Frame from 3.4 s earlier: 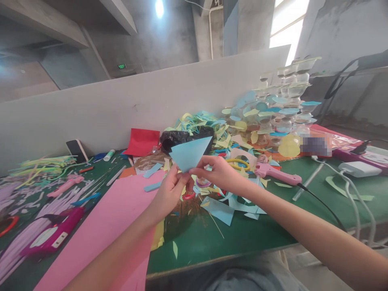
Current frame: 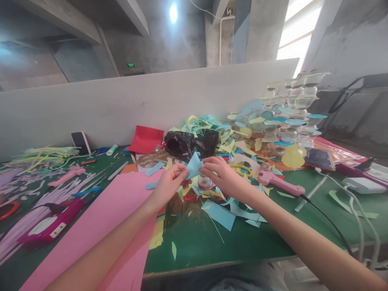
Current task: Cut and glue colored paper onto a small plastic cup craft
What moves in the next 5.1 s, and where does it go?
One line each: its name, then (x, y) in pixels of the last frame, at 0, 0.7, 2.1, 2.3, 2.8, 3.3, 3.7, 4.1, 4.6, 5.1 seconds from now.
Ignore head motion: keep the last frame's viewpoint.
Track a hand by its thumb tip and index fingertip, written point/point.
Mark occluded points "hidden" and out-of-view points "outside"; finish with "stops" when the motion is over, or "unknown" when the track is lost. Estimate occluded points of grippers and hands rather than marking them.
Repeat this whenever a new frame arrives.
left hand: (191, 170)/(190, 174) (199, 176)/(194, 178) (196, 177)/(193, 184) (194, 173)/(191, 182) (193, 171)/(191, 180) (192, 172)/(188, 179) (193, 175)/(190, 182) (197, 178)/(193, 182) (196, 177)/(193, 181) (194, 173)/(194, 176)
right hand: (202, 170)/(203, 178) (201, 165)/(202, 165) (203, 162)/(210, 174) (204, 161)/(206, 165) (199, 169)/(210, 174) (200, 169)/(205, 171) (202, 164)/(208, 173) (202, 165)/(209, 174) (201, 166)/(204, 173) (197, 174)/(201, 167)

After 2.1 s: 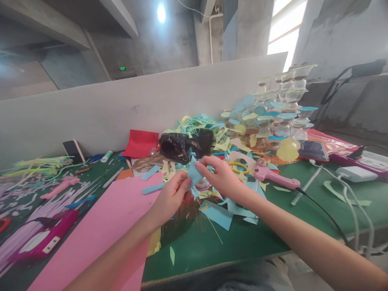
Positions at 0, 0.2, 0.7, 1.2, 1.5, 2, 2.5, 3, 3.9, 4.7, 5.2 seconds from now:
folded light blue paper: (194, 171) (191, 169) (189, 167) (189, 166) (193, 169) (193, 169) (192, 169) (188, 165) (189, 169) (198, 177) (178, 158)
left hand: (191, 179)/(188, 187) (188, 175)/(186, 184) (187, 173)/(186, 182) (186, 174)/(183, 182) (187, 178)/(185, 184) (192, 180)/(189, 184) (191, 179)/(189, 184) (188, 176)/(189, 178) (191, 179)/(188, 184) (199, 186)/(195, 195) (180, 167)/(178, 176)
right hand: (196, 164)/(204, 175) (197, 163)/(200, 166) (193, 171)/(204, 175) (194, 171)/(199, 172) (195, 166)/(202, 174) (196, 166)/(203, 175) (194, 168)/(199, 174) (190, 176)/(195, 168) (191, 177)/(195, 190) (196, 170)/(209, 181) (216, 157)/(216, 160)

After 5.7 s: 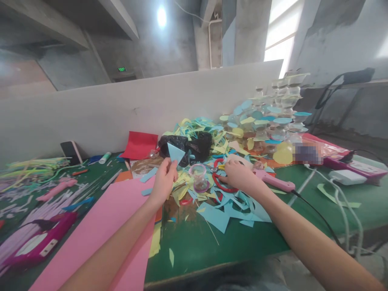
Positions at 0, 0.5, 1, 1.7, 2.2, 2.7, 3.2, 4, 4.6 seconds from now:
folded light blue paper: (175, 153) (163, 152) (164, 151) (167, 150) (170, 153) (172, 153) (173, 153) (175, 155) (178, 156)
red and yellow scissors: (222, 175) (223, 152) (210, 167) (207, 172) stops
right hand: (219, 176)/(226, 172) (215, 160)/(226, 158) (199, 177)/(215, 173) (197, 183)/(214, 179) (198, 185)/(212, 180) (198, 186)/(212, 180) (197, 184)/(212, 180) (194, 186)/(209, 178) (193, 185)/(208, 179)

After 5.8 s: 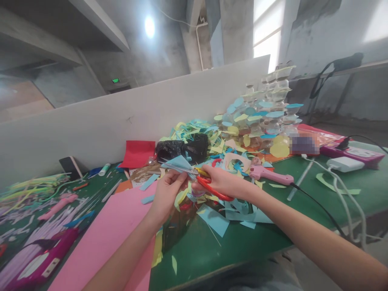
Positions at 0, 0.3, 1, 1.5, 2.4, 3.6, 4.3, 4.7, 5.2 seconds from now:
folded light blue paper: (178, 163) (178, 163) (181, 165) (181, 164) (191, 165) hidden hidden hidden hidden
red and yellow scissors: (202, 176) (203, 177) (203, 177) (203, 177) (204, 177) (227, 175) stops
left hand: (187, 172)/(184, 181) (184, 170)/(182, 177) (188, 173)/(182, 183) (187, 172)/(183, 180) (190, 174)/(185, 183) (172, 167)/(169, 180) stops
right hand: (192, 189)/(206, 181) (191, 188)/(206, 182) (192, 190)/(207, 184) (192, 191)/(208, 184) (190, 185)/(212, 185) (202, 179)/(203, 179) (210, 165)/(209, 168) (227, 149)/(226, 148) (204, 167)/(202, 162)

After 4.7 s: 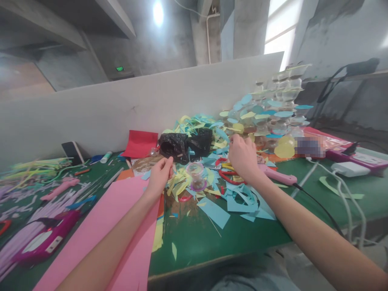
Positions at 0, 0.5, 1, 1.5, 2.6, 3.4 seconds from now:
folded light blue paper: hidden hidden (211, 142) (193, 155) (184, 160) (189, 155)
left hand: (173, 158)/(169, 170) (174, 159)/(171, 171) (172, 158)/(171, 169) (189, 171)/(181, 157) (174, 159)/(177, 162) (178, 151)/(182, 152)
right hand: (232, 145)/(230, 144) (207, 161)/(204, 156) (215, 138)/(213, 140) (197, 152)/(196, 151) (189, 155)/(197, 160) (192, 145)/(190, 147)

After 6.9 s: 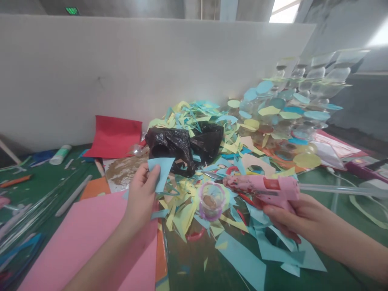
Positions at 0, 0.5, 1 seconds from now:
right hand: (258, 208)/(269, 223) (255, 205)/(260, 218) (255, 205)/(273, 226)

